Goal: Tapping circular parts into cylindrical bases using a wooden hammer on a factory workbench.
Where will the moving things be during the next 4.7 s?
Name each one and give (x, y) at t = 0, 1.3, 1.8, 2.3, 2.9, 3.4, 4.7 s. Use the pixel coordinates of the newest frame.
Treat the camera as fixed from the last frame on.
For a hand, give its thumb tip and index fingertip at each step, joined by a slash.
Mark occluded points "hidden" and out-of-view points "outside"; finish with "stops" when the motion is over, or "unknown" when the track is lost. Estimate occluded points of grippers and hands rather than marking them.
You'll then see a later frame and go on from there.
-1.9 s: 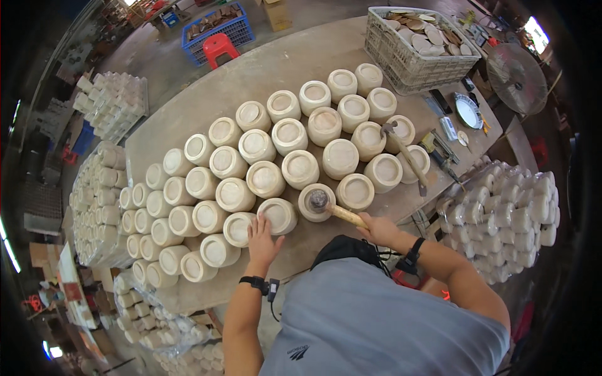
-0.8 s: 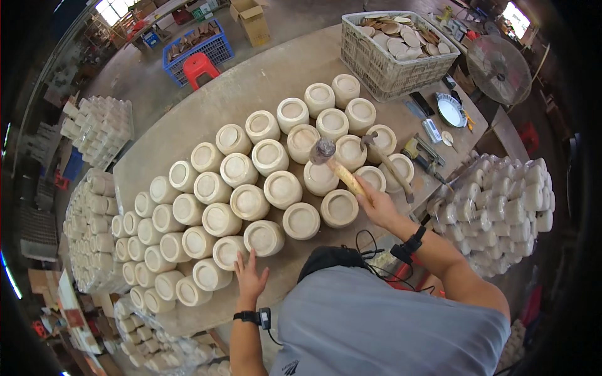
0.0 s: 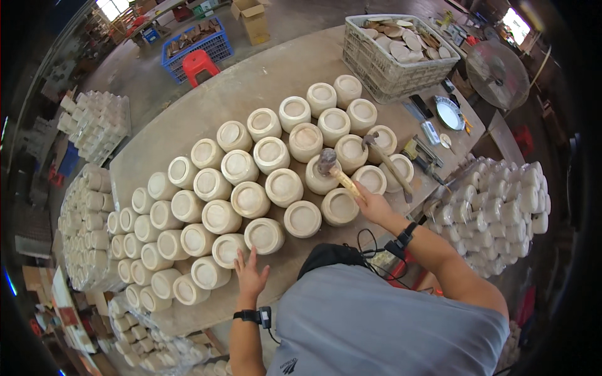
wooden-handled mallet with thick dark head: (340, 176) (340, 176) (370, 143) (335, 143) (259, 167) (259, 166) (251, 160)
right hand: (356, 201)/(354, 181) (358, 196)/(361, 175) (372, 174)/(378, 153) (352, 178)/(353, 157) (275, 190)/(276, 168) (271, 189)/(273, 169) (265, 189)/(266, 164)

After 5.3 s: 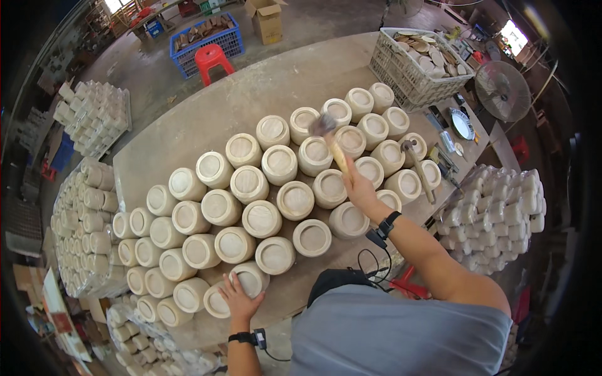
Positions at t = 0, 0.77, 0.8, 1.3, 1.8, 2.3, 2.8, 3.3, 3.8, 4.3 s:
wooden-handled mallet with thick dark head: (334, 147) (298, 163) (296, 163) (297, 86) (271, 114) (286, 125) (286, 115) (282, 111) (284, 105) (281, 121)
right hand: (344, 177)/(348, 156) (314, 187)/(313, 166) (315, 186)/(314, 165) (303, 128)/(310, 103) (290, 146)/(290, 125) (303, 151)/(303, 130) (303, 144)/(305, 125) (298, 139)/(301, 117) (299, 138)/(303, 115) (299, 144)/(298, 124)

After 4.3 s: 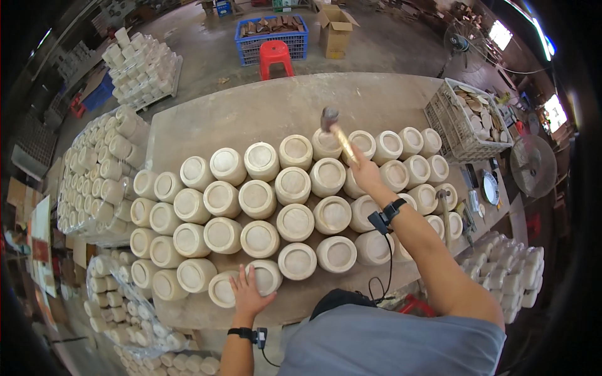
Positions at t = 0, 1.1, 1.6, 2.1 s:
wooden-handled mallet with thick dark head: (339, 134) (308, 157) (308, 140) (313, 131)
right hand: (349, 161)/(353, 142) (321, 182)/(321, 162) (321, 167)/(326, 145) (321, 166)/(326, 143)

